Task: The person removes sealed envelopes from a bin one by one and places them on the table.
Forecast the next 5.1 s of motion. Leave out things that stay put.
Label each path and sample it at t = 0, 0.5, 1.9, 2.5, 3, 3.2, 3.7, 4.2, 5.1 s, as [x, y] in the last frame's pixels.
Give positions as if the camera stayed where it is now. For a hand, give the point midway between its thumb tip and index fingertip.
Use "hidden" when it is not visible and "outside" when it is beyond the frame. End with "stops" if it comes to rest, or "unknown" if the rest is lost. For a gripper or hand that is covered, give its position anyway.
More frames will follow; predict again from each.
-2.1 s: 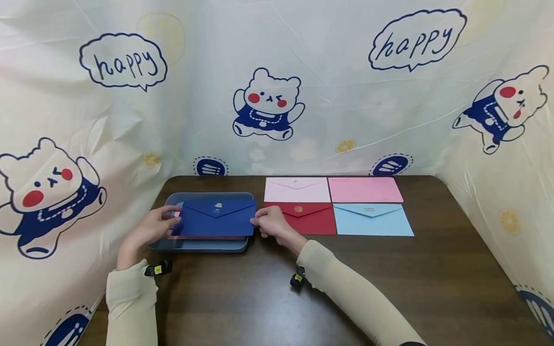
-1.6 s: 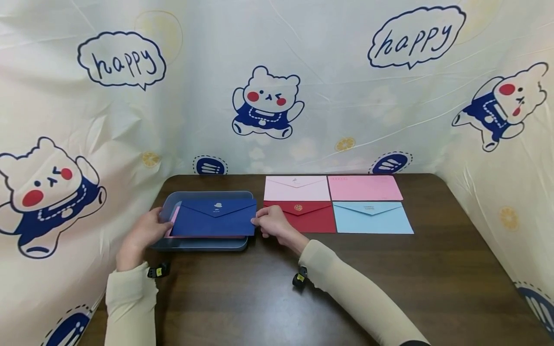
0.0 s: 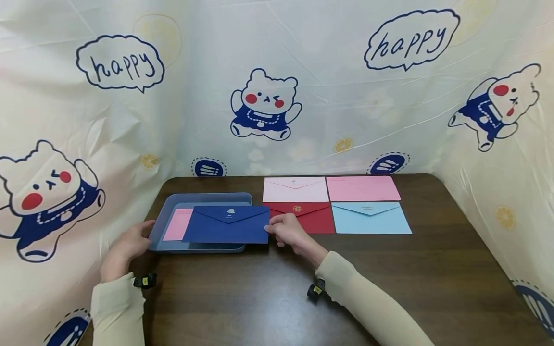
dark blue envelope: [229, 225] [236, 227] [248, 230] [259, 234] [268, 236] [270, 237] [277, 240] [283, 241] [293, 246]
right hand: [259, 230] [264, 231] [277, 234] [289, 239] [298, 242] [300, 243] [307, 246] [313, 249] [323, 252]

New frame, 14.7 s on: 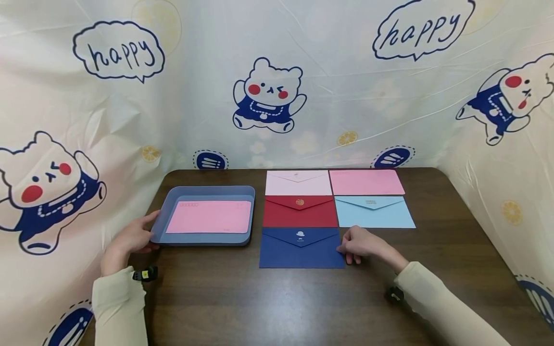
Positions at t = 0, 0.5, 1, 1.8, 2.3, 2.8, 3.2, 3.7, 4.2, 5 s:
left hand: [146, 221] [146, 221] [146, 221] [146, 221] [146, 221] [145, 222] [145, 216] [158, 209] [178, 215] [181, 224]
right hand: [335, 254] [334, 253] [335, 254] [334, 255] [334, 255] [334, 255] [322, 251] [297, 237] [261, 222] [224, 215]

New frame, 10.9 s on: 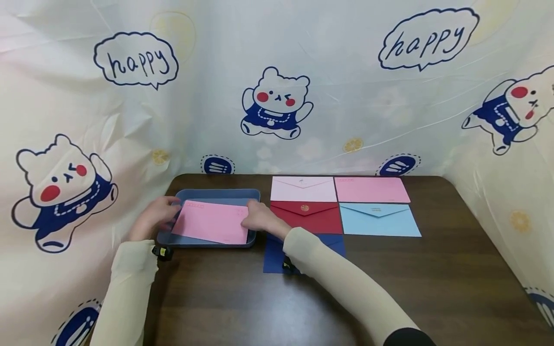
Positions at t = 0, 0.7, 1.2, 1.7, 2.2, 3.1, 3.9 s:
pink envelope: [213, 222] [210, 224] [209, 224] [211, 219] [213, 218] [218, 217] [227, 216]
left hand: [170, 205] [172, 208] [171, 209] [171, 213] [170, 218] stops
right hand: [236, 219] [233, 221] [231, 219] [234, 221] [237, 219] [241, 217] [252, 217]

